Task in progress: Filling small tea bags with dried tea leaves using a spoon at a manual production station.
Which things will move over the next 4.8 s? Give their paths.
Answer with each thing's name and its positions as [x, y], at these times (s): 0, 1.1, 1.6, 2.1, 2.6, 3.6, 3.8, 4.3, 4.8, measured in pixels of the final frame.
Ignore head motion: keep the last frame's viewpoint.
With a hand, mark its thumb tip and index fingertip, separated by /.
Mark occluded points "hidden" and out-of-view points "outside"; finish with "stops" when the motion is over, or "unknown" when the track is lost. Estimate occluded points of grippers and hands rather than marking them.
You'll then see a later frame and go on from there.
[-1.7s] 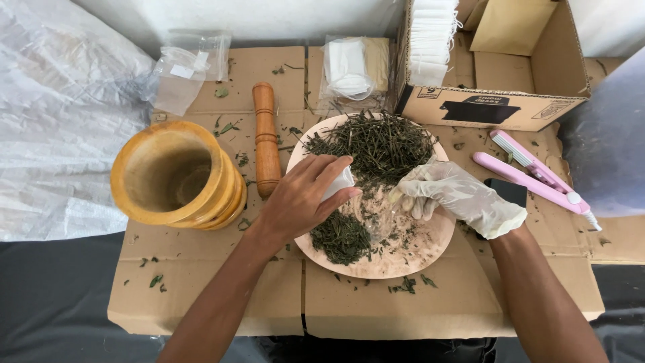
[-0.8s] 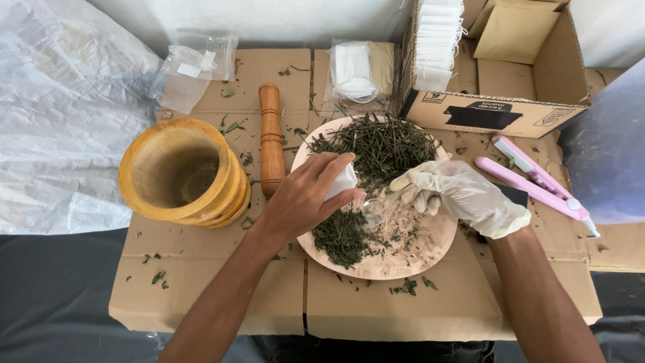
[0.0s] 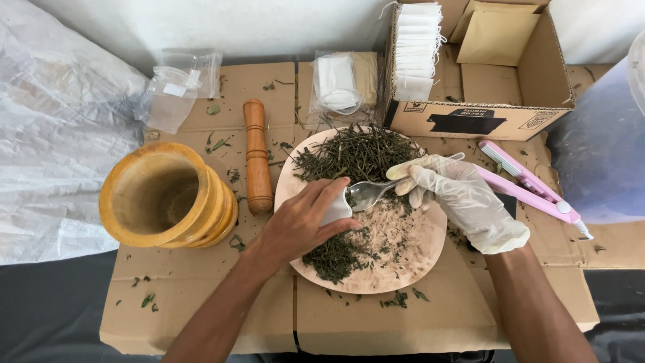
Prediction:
small white tea bag: [338, 209] [335, 202] [324, 194] [323, 189] [327, 194] [338, 206] [338, 206] [336, 202] [331, 200]
clear plastic spoon: [393, 185] [357, 192] [389, 170] [365, 193] [366, 216] [394, 177] [381, 184] [345, 188] [418, 168]
left hand: [359, 225]/[352, 180] [359, 219]/[351, 171] [347, 207]/[334, 161] [344, 206]/[333, 162] [353, 213]/[342, 166] [360, 225]/[354, 174] [359, 226]/[354, 176] [360, 223]/[350, 171] [348, 217]/[340, 172]
right hand: [408, 168]/[396, 174] [369, 199]/[358, 184] [424, 149]/[403, 155] [378, 180]/[366, 185] [382, 204]/[371, 207] [416, 156]/[402, 166] [399, 169]/[389, 174] [367, 184]/[356, 177] [442, 149]/[424, 151]

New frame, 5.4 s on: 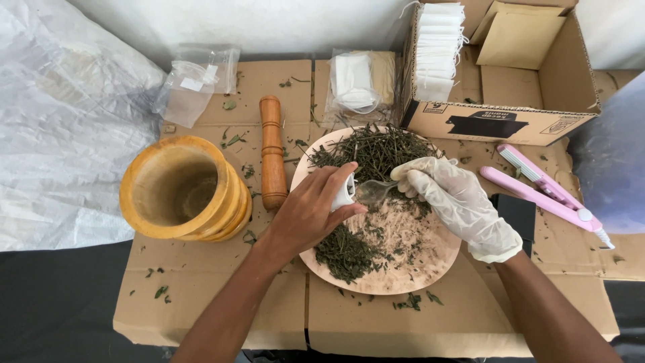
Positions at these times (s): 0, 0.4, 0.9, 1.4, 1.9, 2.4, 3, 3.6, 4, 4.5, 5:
clear plastic spoon: [392, 185] [381, 202] [383, 198] [393, 207] [391, 219] [383, 222] [417, 186] [401, 176] [363, 190] [413, 172] [377, 191]
left hand: [368, 207]/[360, 162] [367, 209]/[361, 164] [364, 208]/[358, 163] [364, 208]/[356, 162] [364, 209]/[357, 162] [364, 208]/[357, 162] [362, 221]/[355, 165] [370, 225]/[364, 174] [368, 221]/[360, 171] [361, 219]/[348, 162] [360, 217]/[346, 161]
right hand: [406, 171]/[391, 174] [402, 182]/[384, 181] [397, 186]/[382, 184] [407, 182]/[398, 188] [392, 189]/[391, 206] [387, 194]/[382, 204] [439, 157]/[419, 168] [420, 167]/[403, 165] [374, 194]/[368, 183] [442, 157]/[424, 160] [395, 183]/[382, 183]

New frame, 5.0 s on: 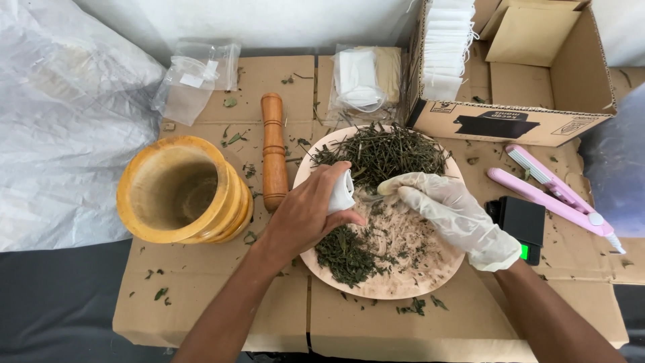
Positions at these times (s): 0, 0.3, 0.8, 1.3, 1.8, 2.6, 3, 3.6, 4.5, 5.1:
clear plastic spoon: [381, 196] [376, 195] [377, 192] [388, 181] [370, 196] [380, 215] [392, 209] [429, 180] [366, 185] [373, 187]
left hand: [363, 223]/[349, 164] [364, 226]/[351, 163] [362, 227]/[351, 163] [360, 226]/[350, 165] [356, 206]/[353, 167] [359, 206]/[354, 166] [361, 207]/[357, 164] [368, 224]/[357, 173] [370, 218]/[356, 184] [366, 221]/[356, 167]
right hand: [399, 187]/[386, 187] [392, 188]/[380, 183] [397, 186]/[383, 182] [408, 177]/[393, 173] [383, 194]/[371, 186] [401, 204]/[386, 210] [412, 190]/[400, 197] [463, 156]/[440, 161] [374, 171]/[364, 174] [403, 201]/[383, 185]

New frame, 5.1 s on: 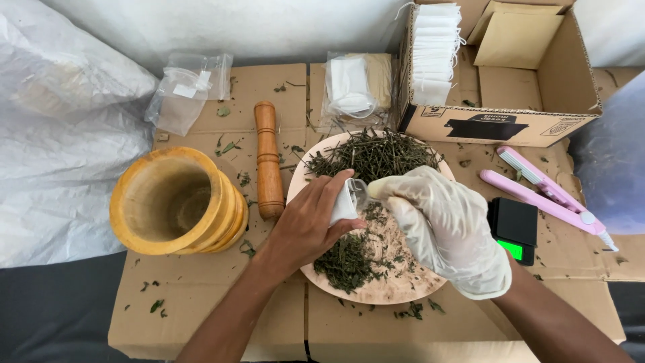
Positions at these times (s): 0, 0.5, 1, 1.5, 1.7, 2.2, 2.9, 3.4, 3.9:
clear plastic spoon: [366, 194] [385, 198] [390, 202] [397, 203] [415, 181] [412, 185] [403, 184] [401, 183] [412, 174]
left hand: [361, 227]/[350, 174] [357, 215]/[348, 178] [355, 219]/[349, 180] [360, 229]/[351, 182] [361, 231]/[354, 184] [363, 230]/[357, 186] [365, 223]/[353, 184] [364, 217]/[357, 172] [358, 218]/[346, 170]
right hand: [395, 207]/[375, 192] [416, 179]/[403, 180] [407, 184]/[393, 190] [417, 178]/[402, 183] [447, 161]/[428, 167] [441, 172]/[421, 171] [435, 172]/[417, 173] [434, 175]/[418, 174] [450, 160]/[425, 162]

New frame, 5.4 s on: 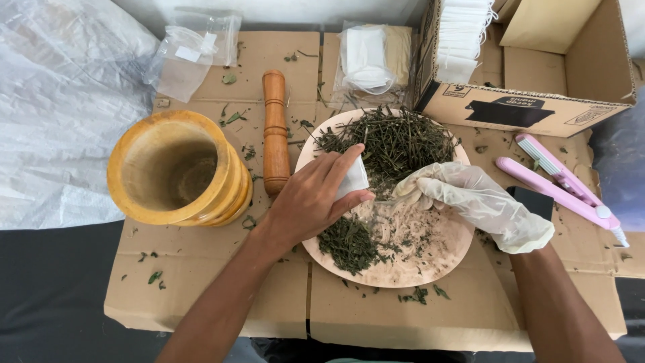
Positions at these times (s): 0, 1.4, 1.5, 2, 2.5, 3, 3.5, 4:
clear plastic spoon: [393, 202] [396, 208] [395, 208] [403, 201] [433, 159] [403, 169] [385, 161] [382, 167]
left hand: [373, 194]/[367, 145] [373, 195]/[367, 147] [373, 195]/[367, 146] [373, 195]/[368, 145] [378, 205]/[374, 150] [380, 209]/[377, 158] [380, 198]/[371, 144] [375, 191]/[360, 132]
right hand: [416, 181]/[404, 185] [411, 191]/[396, 196] [414, 196]/[398, 193] [426, 166]/[410, 175] [466, 135]/[444, 143] [421, 149]/[403, 155] [403, 139]/[390, 151] [406, 165]/[394, 152]

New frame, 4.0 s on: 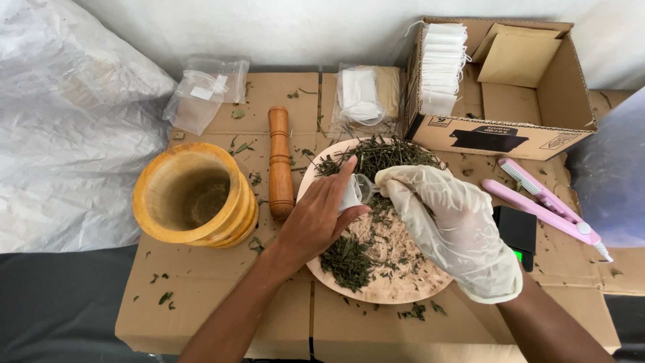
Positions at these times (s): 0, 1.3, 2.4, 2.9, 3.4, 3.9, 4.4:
clear plastic spoon: [373, 188] [397, 203] [402, 195] [387, 220] [387, 233] [403, 217] [427, 184]
left hand: [370, 211]/[355, 159] [368, 207]/[359, 169] [368, 209]/[362, 169] [368, 210]/[361, 170] [370, 210]/[361, 171] [368, 210]/[360, 168] [372, 226]/[363, 179]
right hand: [392, 185]/[382, 175] [415, 189]/[402, 195] [417, 186]/[401, 184] [401, 207]/[385, 208] [402, 209]/[392, 212] [422, 185]/[407, 193] [457, 166]/[436, 174]

